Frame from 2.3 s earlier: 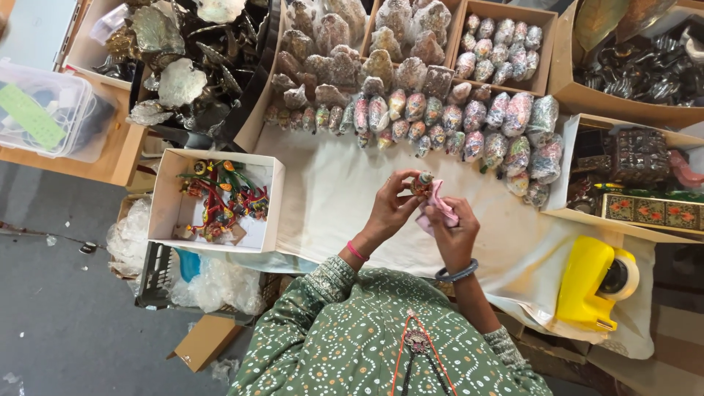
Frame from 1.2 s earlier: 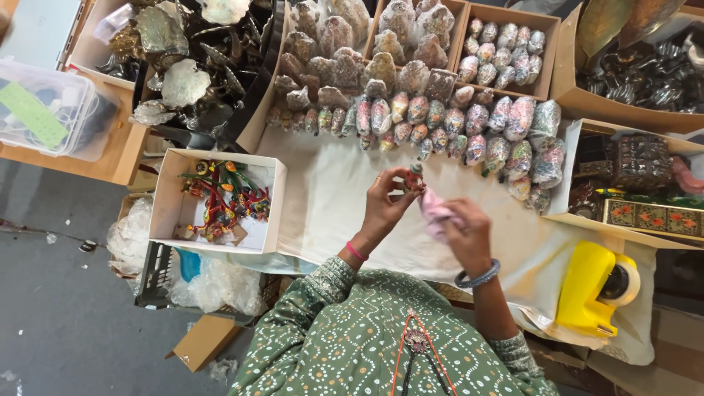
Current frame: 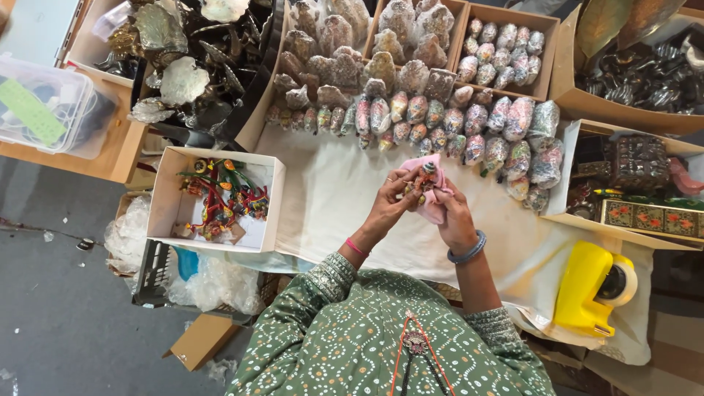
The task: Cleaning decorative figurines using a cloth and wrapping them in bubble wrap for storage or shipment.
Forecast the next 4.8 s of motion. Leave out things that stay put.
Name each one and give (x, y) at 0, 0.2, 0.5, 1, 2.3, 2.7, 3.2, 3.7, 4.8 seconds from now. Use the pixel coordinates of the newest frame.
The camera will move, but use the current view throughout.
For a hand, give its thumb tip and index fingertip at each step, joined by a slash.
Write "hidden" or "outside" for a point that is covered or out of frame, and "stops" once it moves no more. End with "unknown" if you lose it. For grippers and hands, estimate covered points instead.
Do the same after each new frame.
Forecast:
small painted figurine: (422, 180) (418, 181) (418, 177) (408, 173) (416, 181) (410, 182) (411, 176) (402, 174) (424, 182)
pink cloth: (429, 189) (426, 210) (432, 191) (423, 205) (441, 192) (434, 204) (423, 205) (413, 194) (435, 198)
left hand: (419, 193)/(420, 167) (415, 191)/(416, 165) (412, 187)/(413, 162) (411, 182)/(406, 156) (409, 179)/(413, 171) (403, 177)/(406, 171) (402, 179)/(403, 174) (397, 178)/(391, 179) (415, 178)/(422, 171)
right hand: (438, 191)/(431, 172) (434, 193)/(425, 188) (435, 191)/(434, 179) (430, 206)/(425, 193) (440, 194)/(445, 190) (439, 213)/(431, 196) (420, 194)/(423, 187) (411, 202)/(414, 184) (428, 196)/(428, 181)

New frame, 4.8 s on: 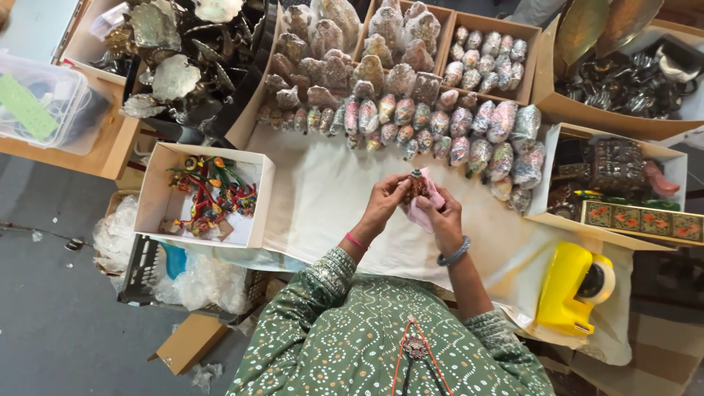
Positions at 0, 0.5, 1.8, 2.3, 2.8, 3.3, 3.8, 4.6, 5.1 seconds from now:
small painted figurine: (416, 187) (400, 197) (406, 210) (401, 205) (405, 203) (401, 207) (411, 203) (420, 194) (427, 196)
pink cloth: (427, 202) (422, 214) (414, 212) (417, 217) (427, 211) (412, 205) (423, 217) (432, 216) (426, 217)
left hand: (407, 183)/(413, 177) (390, 195)/(395, 193) (396, 209)/(399, 206) (394, 204)/(395, 201) (396, 203)/(396, 200) (400, 204)/(401, 199) (402, 204)/(402, 200) (414, 200)/(411, 201) (420, 202)/(419, 191)
right hand: (420, 200)/(419, 185) (424, 207)/(424, 205) (421, 214)/(418, 200) (424, 226)/(420, 216) (433, 222)/(430, 211) (406, 200)/(414, 195) (421, 211)/(429, 211) (428, 208)/(438, 216) (423, 206)/(427, 200)

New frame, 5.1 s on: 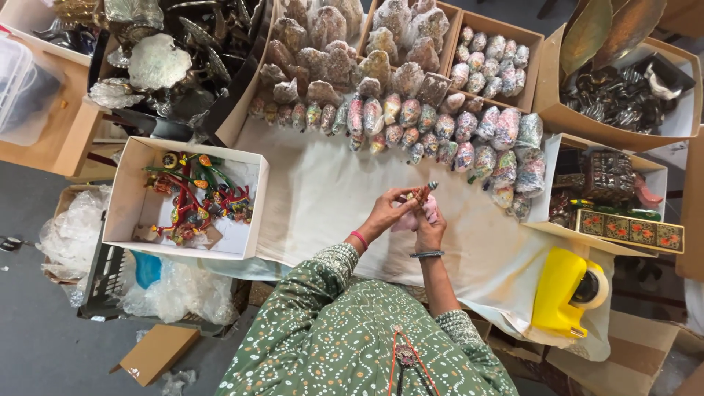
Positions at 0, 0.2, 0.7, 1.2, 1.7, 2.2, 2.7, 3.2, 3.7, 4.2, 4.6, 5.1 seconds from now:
small painted figurine: (421, 195) (415, 191) (411, 207) (407, 188) (420, 185) (425, 187) (417, 187) (411, 182) (408, 195) stops
left hand: (415, 200)/(413, 188) (407, 191)/(412, 187) (403, 191)/(410, 188) (396, 176)/(407, 168) (412, 190)/(416, 174) (416, 194)/(420, 178) (415, 198)/(418, 178) (409, 194)/(414, 176) (405, 187)/(415, 178) (412, 190)/(413, 189) stops
right hand: (417, 204)/(421, 198) (414, 215)/(418, 207) (414, 215)/(417, 196) (417, 226)/(420, 217) (410, 202)/(418, 188) (424, 203)/(427, 194) (436, 206)/(443, 201) (417, 222)/(419, 210) (431, 201)/(430, 196) (407, 208)/(416, 190) (409, 205)/(420, 197) (413, 216)/(417, 215)

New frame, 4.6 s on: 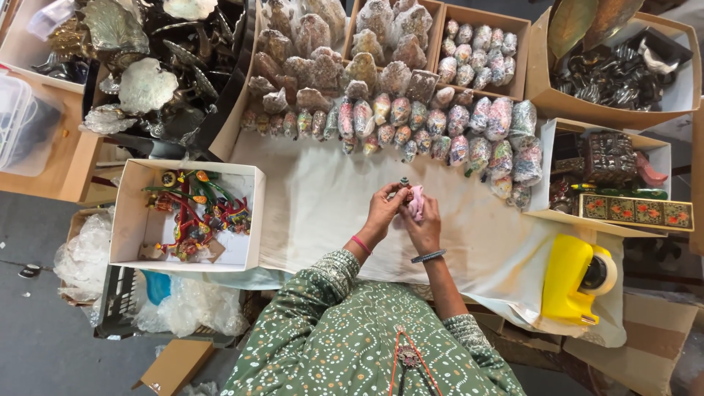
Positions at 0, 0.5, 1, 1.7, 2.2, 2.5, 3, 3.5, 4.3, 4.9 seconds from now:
small painted figurine: (404, 191) (403, 194) (398, 193) (390, 189) (396, 186) (405, 194) (398, 195) (400, 203) (378, 187) (319, 190)
pink cloth: (416, 204) (416, 228) (403, 220) (408, 222) (410, 219) (416, 202) (412, 184) (413, 207) (409, 235) (467, 222)
left hand: (405, 190)/(409, 186) (406, 189)/(408, 185) (400, 187)/(400, 182) (388, 179)/(389, 176) (395, 191)/(393, 169) (400, 199)/(399, 173) (401, 200)/(396, 173) (399, 206)/(396, 183) (371, 189)/(373, 176) (317, 201)/(313, 182)
right hand: (406, 205)/(417, 196) (413, 215)/(417, 214) (393, 218)/(398, 210) (403, 227)/(405, 214) (412, 224)/(415, 207) (413, 213)/(416, 197) (414, 209)/(403, 191) (421, 213)/(416, 201) (420, 236)/(418, 222) (462, 225)/(475, 217)

